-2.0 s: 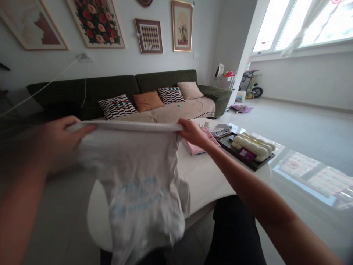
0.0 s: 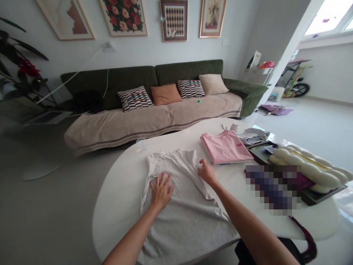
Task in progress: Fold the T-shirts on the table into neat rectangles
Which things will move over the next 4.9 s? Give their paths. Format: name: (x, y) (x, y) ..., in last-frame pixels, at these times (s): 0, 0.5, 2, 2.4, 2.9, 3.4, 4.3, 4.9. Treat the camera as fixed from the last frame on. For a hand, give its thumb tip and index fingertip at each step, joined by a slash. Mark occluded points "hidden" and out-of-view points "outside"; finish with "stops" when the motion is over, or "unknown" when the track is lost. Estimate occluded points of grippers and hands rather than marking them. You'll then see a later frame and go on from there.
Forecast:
light grey T-shirt with blue lettering: (183, 206) (180, 202) hidden (177, 194) (177, 192) (178, 192) (180, 196) (181, 199)
left hand: (171, 187)/(171, 176) (166, 174)/(165, 167) unknown
right hand: (203, 167)/(201, 164) (189, 168)/(188, 163) unknown

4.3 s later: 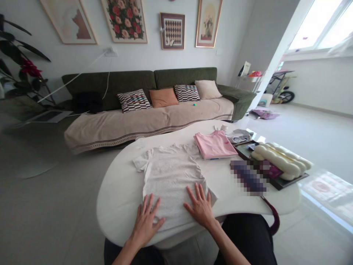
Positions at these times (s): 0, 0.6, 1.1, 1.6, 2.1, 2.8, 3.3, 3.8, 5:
light grey T-shirt with blue lettering: (173, 183) (174, 185) (176, 185) (177, 187) (184, 186) (185, 186) (184, 187) (184, 183) (183, 182)
left hand: (161, 218)/(159, 199) (146, 206)/(150, 198) unknown
right hand: (184, 203)/(186, 187) (178, 217)/(176, 206) (140, 234)/(144, 238) (139, 239)/(137, 243) (184, 216)/(178, 206) (182, 217)/(181, 216) unknown

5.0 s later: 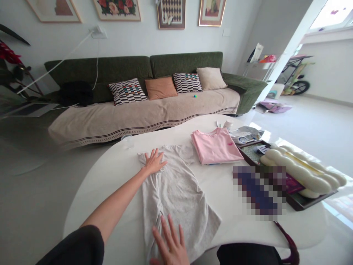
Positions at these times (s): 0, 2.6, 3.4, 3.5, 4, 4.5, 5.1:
light grey T-shirt with blue lettering: (174, 195) (165, 199) (163, 201) (162, 201) (164, 201) (165, 203) (162, 207)
left hand: (167, 161)/(165, 154) (166, 146)/(162, 146) (172, 161)/(172, 153) (174, 163)/(173, 154) (175, 163)/(169, 150) (167, 160)/(162, 150) outside/(166, 243)

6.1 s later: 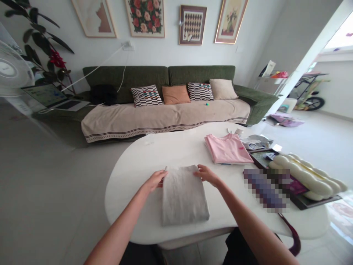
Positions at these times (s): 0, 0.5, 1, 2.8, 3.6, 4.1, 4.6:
light grey T-shirt with blue lettering: (184, 194) (182, 193) (180, 198) hidden (195, 199) (191, 199) (192, 199)
left hand: (170, 174)/(170, 178) (165, 175)/(163, 169) (178, 184)/(175, 172) (169, 177)/(168, 174) (184, 200)/(176, 185) (172, 181)/(169, 177) (172, 173)/(171, 170)
right hand: (195, 175)/(195, 176) (194, 174)/(193, 166) (182, 182)/(183, 171) unknown

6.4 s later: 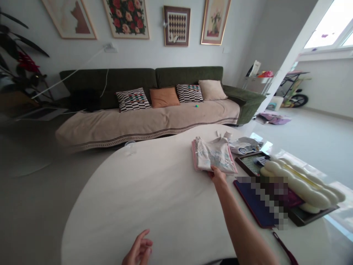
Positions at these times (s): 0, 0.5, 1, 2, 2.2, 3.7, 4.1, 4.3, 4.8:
light grey T-shirt with blue lettering: (214, 155) (191, 212) (162, 199) hidden hidden hidden hidden hidden hidden
stack of folded shirts with pink T-shirt: (213, 163) (192, 220) (178, 205) (83, 250) (93, 219) stops
white T-shirt with colourful graphic: hidden hidden hidden (89, 215) (91, 218) (176, 166) (188, 160) (184, 195) (187, 207)
right hand: (211, 165)/(215, 166) (218, 259)/(216, 247) (161, 211)/(165, 195) (124, 204)/(122, 196) (126, 193)/(125, 186) (247, 109)/(247, 117) (249, 178)/(239, 172) (238, 232)/(226, 227) (221, 218)/(219, 221)

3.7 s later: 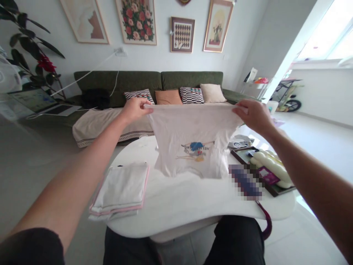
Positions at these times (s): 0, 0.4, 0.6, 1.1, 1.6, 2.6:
white T-shirt with colourful graphic: (192, 141) (197, 142) (191, 171) (193, 182) (192, 184) (191, 179)
left hand: (154, 108)/(153, 106) (164, 151)/(168, 150) (162, 193)/(171, 193) (179, 178)/(178, 170) stops
right hand: (234, 108)/(234, 113) (237, 153)/(231, 151) (230, 195)/(221, 193) (218, 187)/(216, 190) (205, 160)/(206, 159) (185, 149)/(186, 146)

